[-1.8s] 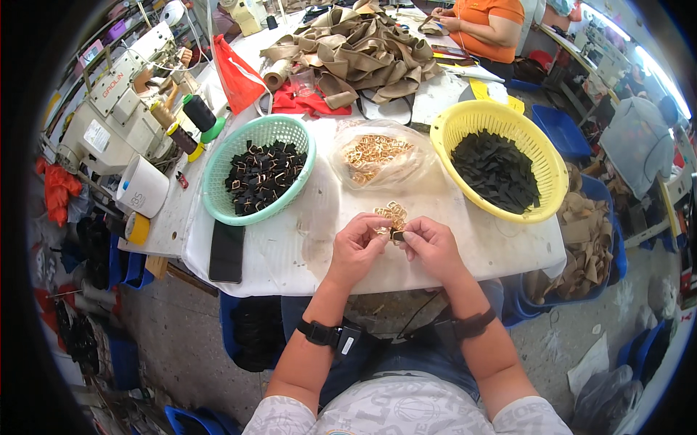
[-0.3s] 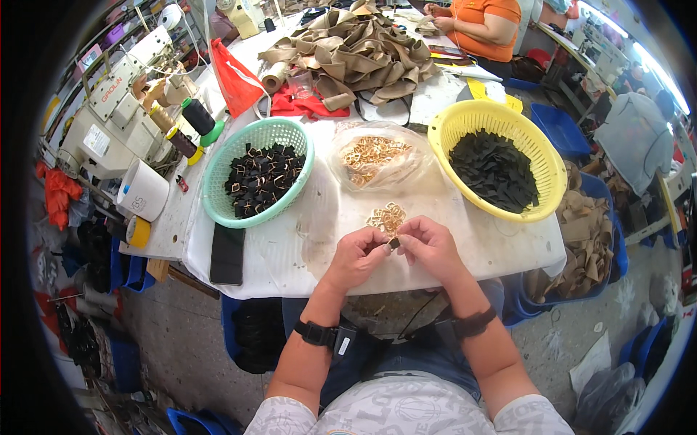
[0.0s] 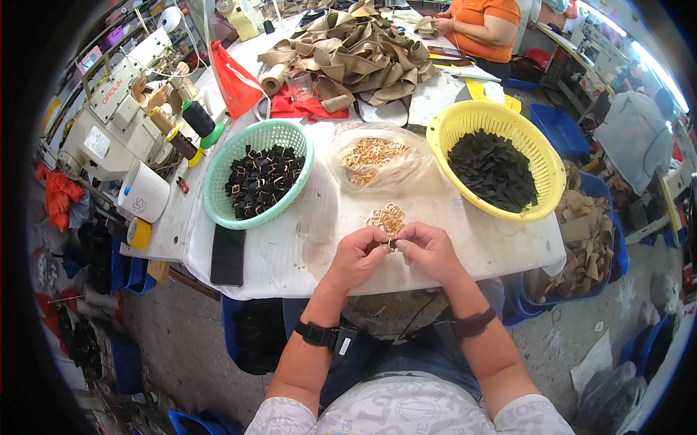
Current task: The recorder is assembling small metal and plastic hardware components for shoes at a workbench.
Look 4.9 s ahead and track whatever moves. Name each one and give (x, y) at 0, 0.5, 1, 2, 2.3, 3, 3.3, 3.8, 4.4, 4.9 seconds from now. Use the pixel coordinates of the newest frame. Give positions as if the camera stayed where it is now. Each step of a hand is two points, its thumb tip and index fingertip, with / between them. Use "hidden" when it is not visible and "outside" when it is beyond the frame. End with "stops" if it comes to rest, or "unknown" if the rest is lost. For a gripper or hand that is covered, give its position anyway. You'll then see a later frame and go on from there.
small black strap: (393, 244) (394, 244) (397, 247) (403, 253) (406, 253) (403, 246) (398, 249) (397, 253) (396, 249) (392, 250)
left hand: (386, 249)/(388, 244) (392, 249)/(390, 247) (389, 249)/(385, 250) (393, 259)/(398, 262) (395, 260)/(398, 264) (399, 256)/(398, 259) (399, 253)/(400, 255) (393, 252)/(393, 256) (391, 248)/(391, 253) (387, 244)/(383, 250)
right hand: (400, 242)/(399, 241) (403, 244)/(404, 242) (388, 253)/(389, 238) (394, 255)/(400, 249) (399, 255)/(404, 247) (407, 247)/(403, 246) (404, 246)/(401, 247) (405, 250)/(403, 249) (399, 246)/(398, 247) (398, 248)/(395, 250)

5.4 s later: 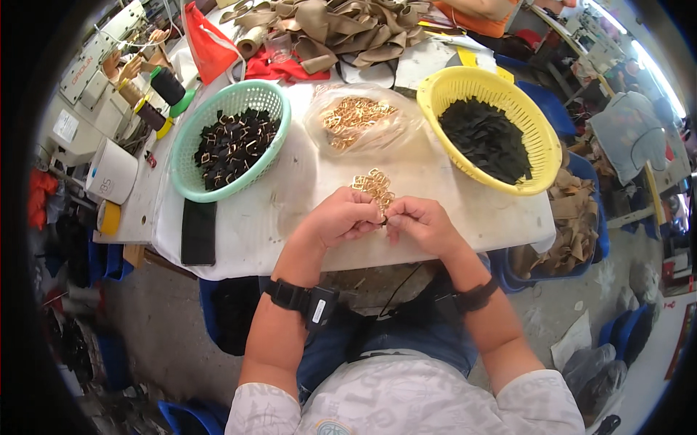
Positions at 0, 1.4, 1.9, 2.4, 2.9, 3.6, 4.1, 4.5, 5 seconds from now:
right hand: (392, 220)/(388, 222) (385, 225)/(385, 210) (387, 227)/(390, 216) (389, 222)/(395, 211) (387, 222)/(394, 209) (389, 220)/(389, 207) (388, 215)/(389, 216) stops

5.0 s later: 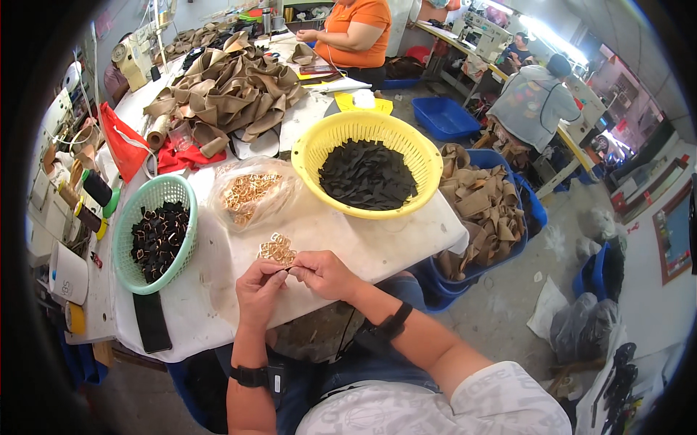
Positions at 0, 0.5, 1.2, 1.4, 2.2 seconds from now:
small black strap: (289, 268) (283, 268) (230, 259) (153, 243) hidden
gold metal buckle: hidden hidden (230, 258) (155, 243) hidden
left hand: (283, 273)/(281, 270) (278, 273)/(281, 263) (219, 264)/(220, 260) (154, 247)/(154, 246) (245, 239)/(243, 234)
right hand: (293, 271)/(295, 273) (290, 270)/(291, 270) (300, 261)/(296, 259) (298, 262)/(295, 261) (301, 257)/(300, 257)

